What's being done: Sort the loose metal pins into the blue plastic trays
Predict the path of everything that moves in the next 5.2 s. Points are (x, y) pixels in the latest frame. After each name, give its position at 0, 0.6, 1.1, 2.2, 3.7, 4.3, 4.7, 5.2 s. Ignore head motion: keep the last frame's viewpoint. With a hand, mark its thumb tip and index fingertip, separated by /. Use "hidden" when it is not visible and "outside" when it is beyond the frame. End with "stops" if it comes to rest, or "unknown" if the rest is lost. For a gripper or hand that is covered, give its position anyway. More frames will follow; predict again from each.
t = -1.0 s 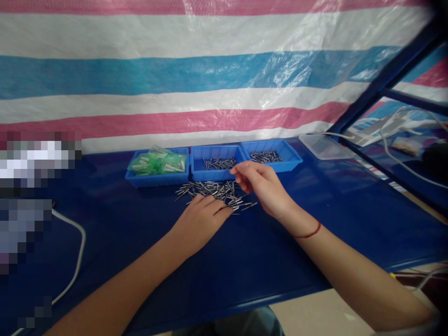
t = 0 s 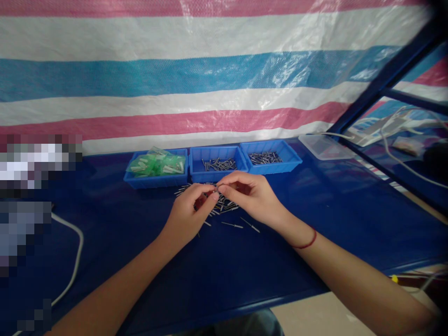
thin metal pin: hidden hidden hidden (211, 201) (214, 189) (217, 186) hidden hidden
left hand: (216, 197)/(217, 193) (212, 194)/(209, 184) (199, 217)/(181, 217) (208, 205)/(207, 206) (212, 194)/(211, 191) (211, 197)/(211, 194) (200, 225)/(193, 221) (194, 219)/(191, 226)
right hand: (220, 190)/(218, 191) (219, 191)/(216, 195) (262, 148)/(251, 156) (213, 207)/(212, 207) (217, 193)/(219, 197) (226, 184)/(227, 187) (276, 144)/(281, 138) (231, 181)/(227, 179)

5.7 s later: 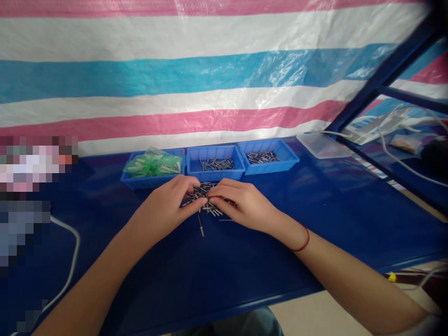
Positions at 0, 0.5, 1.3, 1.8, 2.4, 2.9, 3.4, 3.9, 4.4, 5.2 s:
thin metal pin: (207, 198) (209, 188) (210, 185) (213, 191) hidden hidden hidden hidden hidden hidden
thin metal pin: (201, 228) (201, 228) (201, 228) (201, 228) (201, 228) (206, 210) (208, 201) (208, 201) (206, 194) hidden
left hand: (203, 203)/(198, 194) (205, 192)/(203, 193) (203, 192)/(203, 193) (208, 198)/(209, 197) (205, 228)/(189, 234) (205, 213)/(201, 221) (211, 206)/(204, 215) (210, 207)/(205, 212) (209, 202)/(204, 193) (222, 218)/(220, 220)
right hand: (213, 203)/(207, 204) (214, 194)/(208, 191) (216, 190)/(215, 189) (216, 195)/(217, 195) (253, 157)/(252, 152) (219, 198)/(213, 199) (211, 207)/(210, 206) (212, 203)/(209, 203) (214, 198)/(214, 205) (224, 178)/(223, 187)

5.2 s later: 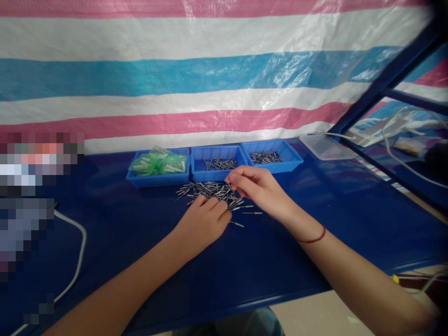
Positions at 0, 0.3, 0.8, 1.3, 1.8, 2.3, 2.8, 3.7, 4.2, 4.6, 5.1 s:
thin metal pin: (235, 223) (228, 211) (214, 188) (215, 190) (219, 185) (223, 184) hidden hidden hidden hidden hidden
left hand: (226, 216)/(223, 219) (207, 197)/(208, 199) (214, 193)/(212, 192) (212, 192)/(212, 192) (210, 191)/(211, 190) (213, 193)/(214, 191) (213, 209)/(213, 207) (208, 191)/(209, 194) (214, 193)/(215, 193) (217, 196)/(217, 198) (214, 194)/(211, 193)
right hand: (230, 176)/(228, 186) (218, 199)/(221, 209) (215, 195)/(215, 199) (215, 197)/(214, 200) (220, 189)/(221, 188) (229, 174)/(234, 187) (263, 150)/(257, 157) (221, 193)/(218, 189) (221, 190)/(220, 190) (220, 193)/(217, 192) (221, 192)/(217, 194)

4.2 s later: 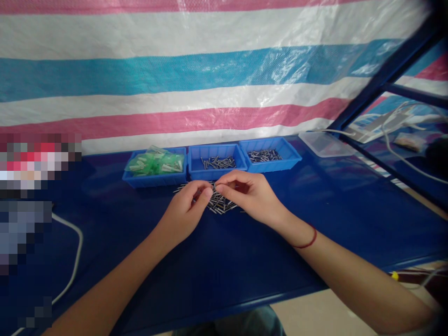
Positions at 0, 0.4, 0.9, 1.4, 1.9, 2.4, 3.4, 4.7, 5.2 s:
thin metal pin: (251, 214) (251, 214) (251, 214) (251, 214) (251, 214) (250, 224) (212, 188) (217, 183) hidden
left hand: (211, 193)/(213, 192) (214, 195)/(215, 197) (211, 193)/(208, 192) (222, 210)/(228, 203) (241, 218)/(242, 219) (238, 216)/(237, 214) (212, 192)/(210, 184) (211, 192)/(212, 192) (204, 189)/(207, 190)
right hand: (217, 190)/(217, 190) (216, 193)/(214, 191) (218, 192)/(214, 193) (261, 145)/(253, 151) (246, 157)/(242, 160) (232, 171)/(232, 180) (216, 196)/(212, 200) (221, 187)/(219, 188) (267, 143)/(265, 147)

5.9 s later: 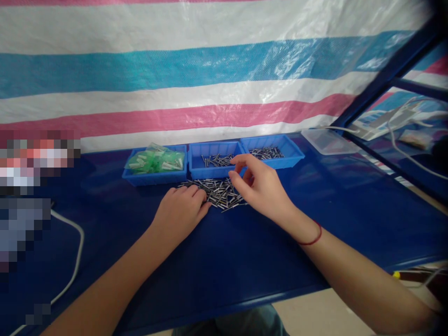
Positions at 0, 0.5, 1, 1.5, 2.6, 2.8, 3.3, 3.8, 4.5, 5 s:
left hand: (209, 204)/(202, 204) (206, 199)/(202, 202) (212, 197)/(211, 203) (215, 196)/(216, 196) (216, 207)/(216, 204) (216, 204)/(214, 204) (207, 183)/(208, 184) (208, 186)/(208, 189) (215, 192)/(218, 192) (216, 192)/(214, 191)
right hand: (233, 174)/(231, 165) (229, 185)/(223, 186) (218, 189)/(218, 194) (221, 189)/(218, 192) (251, 154)/(247, 163) (245, 158)/(241, 170) (216, 201)/(214, 197) (219, 187)/(223, 186) (221, 186)/(221, 188) (221, 187)/(218, 186)

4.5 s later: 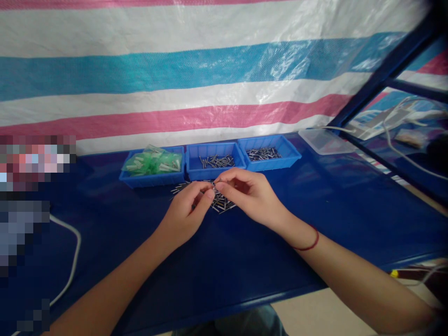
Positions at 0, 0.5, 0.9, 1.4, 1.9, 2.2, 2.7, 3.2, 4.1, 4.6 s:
thin metal pin: (214, 184) (213, 185) (213, 169) hidden hidden hidden hidden hidden hidden hidden
thin metal pin: hidden hidden hidden hidden hidden hidden hidden (211, 190) (208, 192) (251, 138)
left hand: (212, 193)/(216, 193) (213, 193)/(211, 192) (210, 192)/(206, 181) (219, 215)/(219, 211) (213, 211)/(210, 210) (205, 209)/(203, 209) (205, 206)/(209, 202) (211, 195)/(209, 185) (211, 195)/(209, 193) (213, 201)/(213, 195)
right hand: (217, 187)/(218, 189) (218, 188)/(214, 188) (222, 179)/(220, 184) (244, 155)/(237, 162) (231, 166)/(227, 177) (228, 169)/(225, 180) (222, 181)/(221, 190) (213, 193)/(211, 196) (216, 191)/(208, 191) (248, 150)/(239, 154)

